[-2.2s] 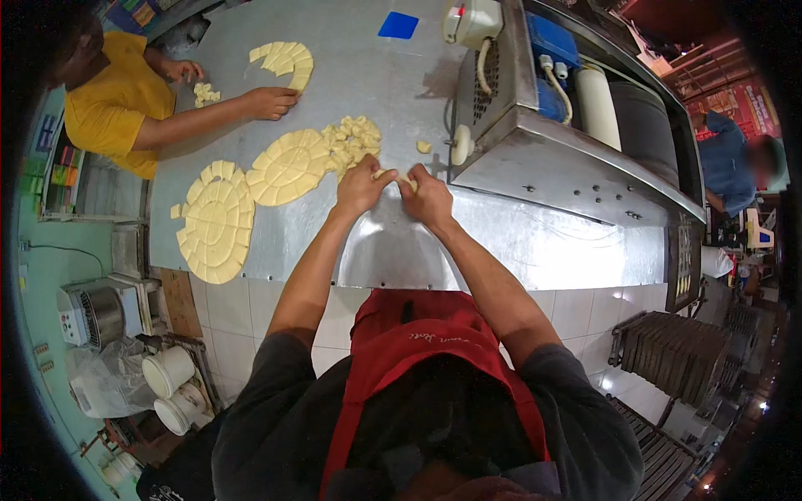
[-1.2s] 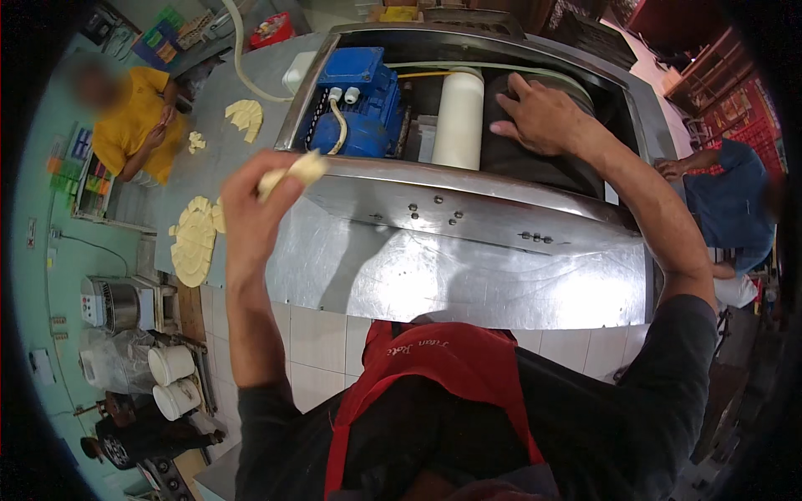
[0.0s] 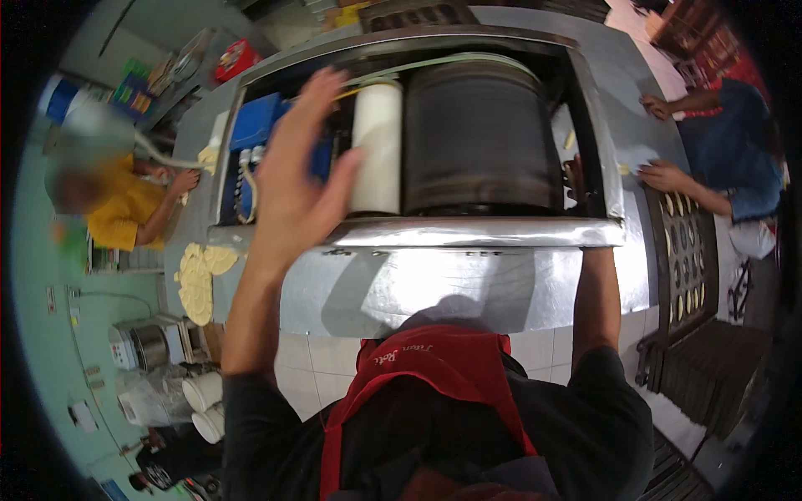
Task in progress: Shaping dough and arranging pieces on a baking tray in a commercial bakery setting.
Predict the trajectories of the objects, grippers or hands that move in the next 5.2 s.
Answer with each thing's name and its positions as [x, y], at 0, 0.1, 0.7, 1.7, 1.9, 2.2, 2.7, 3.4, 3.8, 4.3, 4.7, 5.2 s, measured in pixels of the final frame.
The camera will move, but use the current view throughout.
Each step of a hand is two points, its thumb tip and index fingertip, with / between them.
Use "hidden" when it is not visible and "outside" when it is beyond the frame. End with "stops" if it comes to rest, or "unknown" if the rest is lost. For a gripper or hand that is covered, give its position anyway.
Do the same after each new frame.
pile of small dough pieces: [251, 226] [251, 226] [251, 226] [251, 226] [251, 226] [251, 226] [252, 233] [385, 297] [397, 283] stops
handful of dough pieces: hidden hidden hidden hidden hidden hidden hidden hidden hidden [450, 269] [363, 266] [386, 266]
left hand: [356, 152]/[337, 81] [290, 196]/[256, 156] [317, 307]/[306, 295] [328, 323]/[318, 312] [299, 303]/[288, 294] [267, 252]/[260, 248] [266, 234]/[263, 235] [366, 279]/[359, 271] [349, 287]/[345, 276] [319, 286]/[318, 287] [326, 278]/[331, 281] [351, 303]/[347, 295]
right hand: [578, 149]/[567, 158] [585, 149]/[572, 158] [639, 149]/[615, 140] [539, 269]/[547, 262] [400, 292]/[402, 272] [279, 248]/[282, 218] [245, 223]/[251, 209] [405, 275]/[413, 271] [458, 266]/[461, 259] [444, 270]/[440, 262] [354, 268]/[358, 260] [377, 281]/[385, 275]

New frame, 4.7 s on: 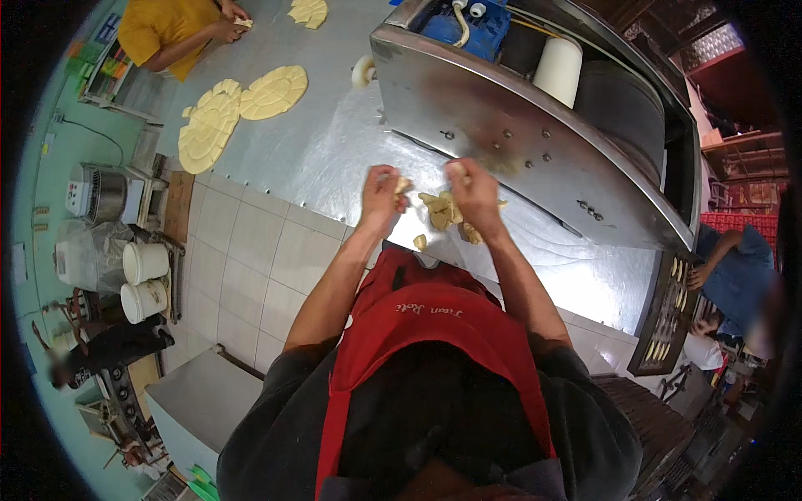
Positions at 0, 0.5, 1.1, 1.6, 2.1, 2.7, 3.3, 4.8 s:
handful of dough pieces: [456, 173] [469, 186] [606, 104] hidden hidden hidden hidden hidden
handful of dough pieces: [401, 187] [397, 204] [391, 181] [577, 38] [574, 83] hidden hidden hidden
left hand: [397, 169]/[400, 175] [404, 209]/[403, 198] [406, 185]/[402, 178] [593, 62]/[571, 38] [578, 100]/[582, 78] [450, 146]/[437, 118] [419, 208]/[411, 200] [434, 213]/[430, 202]
right hand: [447, 170]/[450, 165] [454, 196]/[460, 194] [591, 98]/[594, 86] [593, 119]/[589, 86] [659, 175]/[648, 166] [638, 193]/[619, 188] [670, 211]/[661, 209] [460, 198]/[465, 192]

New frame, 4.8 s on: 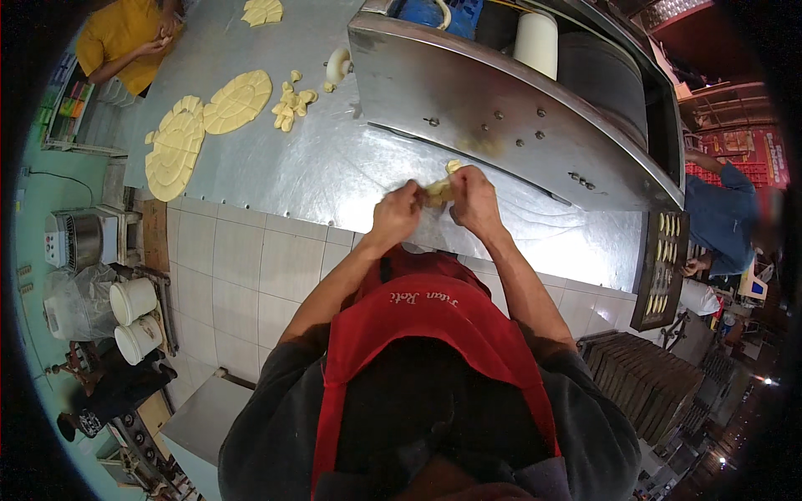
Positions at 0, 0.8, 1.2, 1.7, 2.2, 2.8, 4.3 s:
pile of small dough pieces: [440, 189] [483, 194] stops
handful of dough pieces: hidden [435, 175] [413, 183] hidden hidden hidden hidden
handful of dough pieces: hidden [409, 180] [364, 172] [494, 114] [539, 55] hidden hidden
left hand: [425, 202]/[418, 191] [419, 181]/[422, 181] [370, 177]/[362, 169] [514, 132]/[504, 111] [540, 56]/[547, 34] [580, 42]/[587, 3] [419, 194]/[426, 182]
right hand: [449, 183]/[453, 176] [435, 160]/[435, 164] [411, 192]/[418, 176] [583, 68]/[581, 57] [655, 101]/[654, 75] [613, 151]/[601, 147] [492, 218]/[493, 205]

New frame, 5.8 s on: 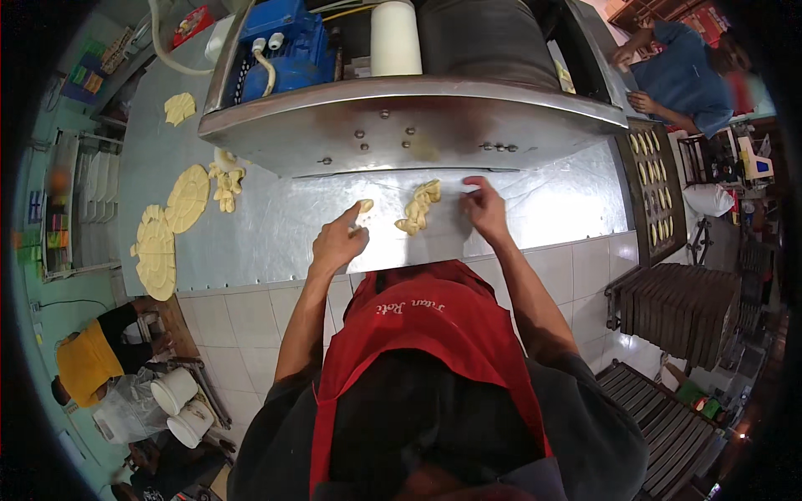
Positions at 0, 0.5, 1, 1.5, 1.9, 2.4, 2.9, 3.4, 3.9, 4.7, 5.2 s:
small dough pieces: hidden [471, 183] [428, 48] hidden hidden hidden hidden hidden hidden hidden hidden
small dough pieces: hidden [407, 189] [432, 179] [413, 45] hidden hidden hidden hidden hidden hidden hidden
bunch of dough rolls: hidden hidden hidden hidden hidden [572, 101] [601, 159] stops
left hand: [364, 229]/[358, 207] [421, 192]/[412, 181] [450, 178]/[454, 187] [402, 29]/[401, 24] [445, 32]/outside [400, 232]/[385, 214] [396, 233]/[387, 227] [367, 242]/[372, 227] [367, 240]/[362, 229] [397, 201]/[402, 196] [372, 227]/[370, 211]
right hand: [464, 193]/[463, 188] [478, 179]/[478, 189] [451, 25]/[448, 21] [493, 14]/outside [559, 79]/[544, 81] [564, 91]/[549, 93] [574, 125]/[580, 131] [511, 200]/[517, 189] [458, 199]/[466, 199] [459, 196]/[455, 197] [420, 193]/[424, 185]

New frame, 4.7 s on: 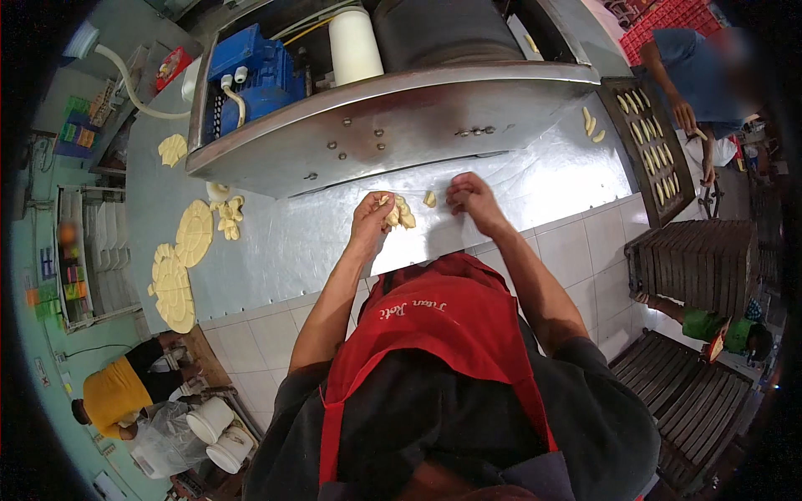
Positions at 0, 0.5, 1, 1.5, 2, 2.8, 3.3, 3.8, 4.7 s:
small dough clump: hidden [367, 225] [334, 245] [289, 256] [295, 225] [275, 231] stops
left hand: [392, 202]/[396, 196] [372, 231]/[367, 216] [350, 249]/[345, 237] [304, 251]/[300, 246] [262, 239]/[256, 221] [187, 234]/[182, 224] [202, 241]/[208, 248] [191, 222]/[186, 217] [231, 232]/[233, 241]
right hand: [453, 187]/[450, 189] [413, 191]/[417, 183] [346, 242]/[347, 227] [331, 226]/[344, 237] [313, 235]/[312, 212] [239, 261]/[240, 242] [204, 262]/[207, 257] [210, 265]/[209, 260] [227, 277]/[228, 273]

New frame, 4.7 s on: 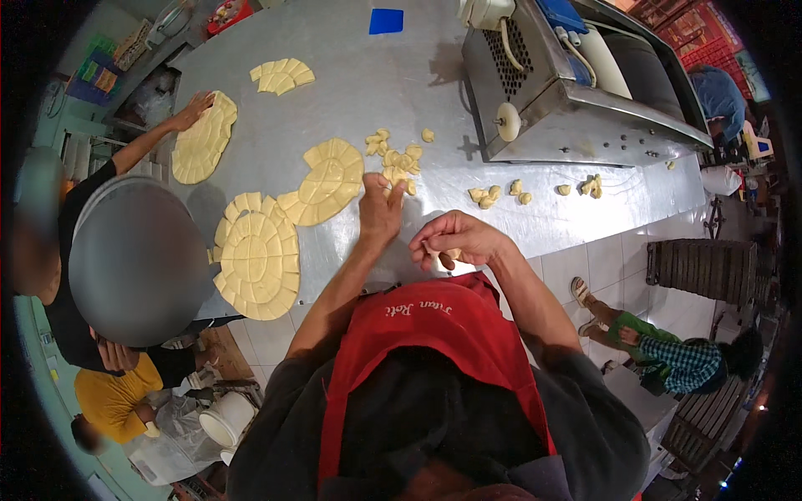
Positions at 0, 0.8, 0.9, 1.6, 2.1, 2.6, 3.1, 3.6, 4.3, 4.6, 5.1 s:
left hand: [414, 186]/[401, 198] [293, 162]/[285, 155] [339, 167]/[336, 157] [327, 152]/[316, 141] [369, 157]/[371, 155] [399, 168]/[389, 188] [338, 152]/[322, 143] [406, 167]/[411, 173] [349, 155]/[343, 147] [382, 160]/[377, 152] [428, 191]/[425, 191]
right hand: [434, 239]/[425, 234] [416, 206]/[416, 186] [392, 195]/[393, 175] [380, 235]/[373, 235] [383, 180]/[386, 168] [426, 217]/[417, 219] [517, 206]/[535, 177] [413, 191]/[415, 162] [422, 224]/[416, 220] [406, 191]/[408, 164] [432, 211]/[435, 184]

